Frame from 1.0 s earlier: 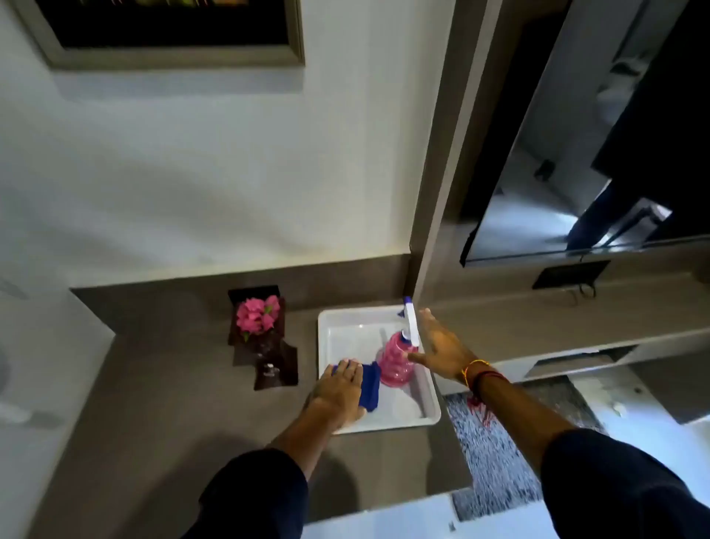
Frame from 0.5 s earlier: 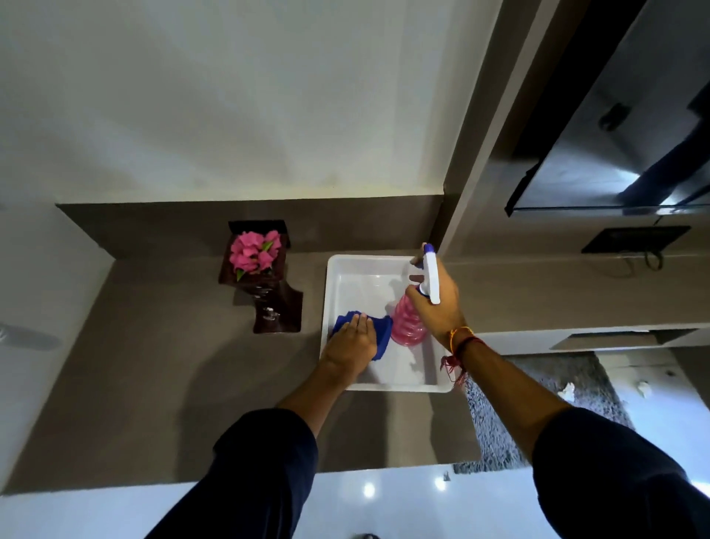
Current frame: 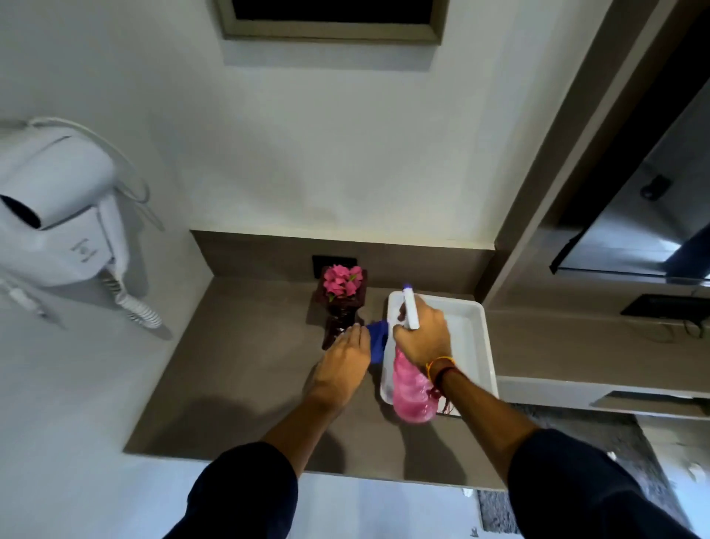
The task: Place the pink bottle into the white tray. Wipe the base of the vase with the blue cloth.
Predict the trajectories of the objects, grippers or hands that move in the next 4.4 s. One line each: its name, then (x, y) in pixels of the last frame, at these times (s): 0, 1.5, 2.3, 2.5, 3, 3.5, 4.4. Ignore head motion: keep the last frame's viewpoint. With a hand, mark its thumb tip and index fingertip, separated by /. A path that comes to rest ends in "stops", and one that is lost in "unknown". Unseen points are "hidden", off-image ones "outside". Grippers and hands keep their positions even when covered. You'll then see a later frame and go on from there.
pink spray bottle: (413, 378) (472, 349) (454, 357) stops
blue cloth: (376, 339) (375, 351) (334, 338) (322, 326) (357, 325) (333, 325) (334, 351)
left hand: (354, 353)/(360, 324) (351, 384)/(354, 362) (335, 347)/(328, 337) (326, 337)/(314, 327) (372, 338)/(344, 327) (345, 332)/(319, 322) (352, 344)/(328, 333)
right hand: (402, 330)/(403, 318) (467, 323)/(485, 307) (345, 301)/(361, 263) (346, 304)/(360, 263) (348, 304)/(355, 266) (346, 305)/(353, 268) (346, 303)/(358, 262)

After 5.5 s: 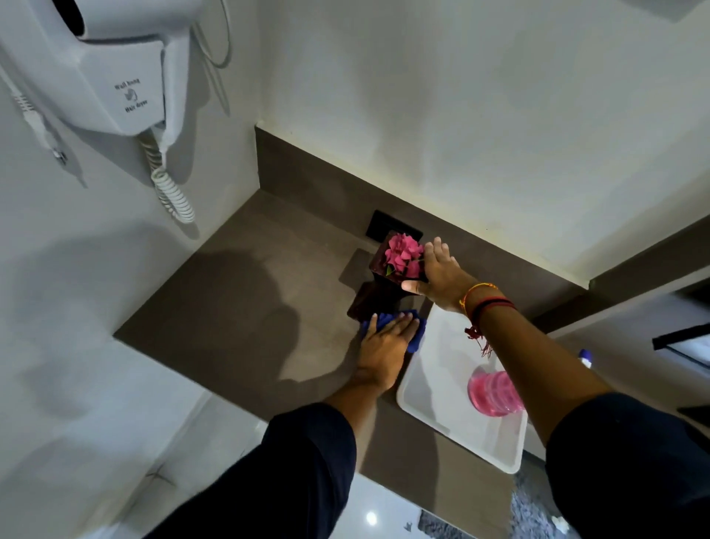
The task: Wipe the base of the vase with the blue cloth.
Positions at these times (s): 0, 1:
blue cloth: (396, 327) (353, 330)
left hand: (397, 342)/(413, 316) (362, 358)/(377, 328)

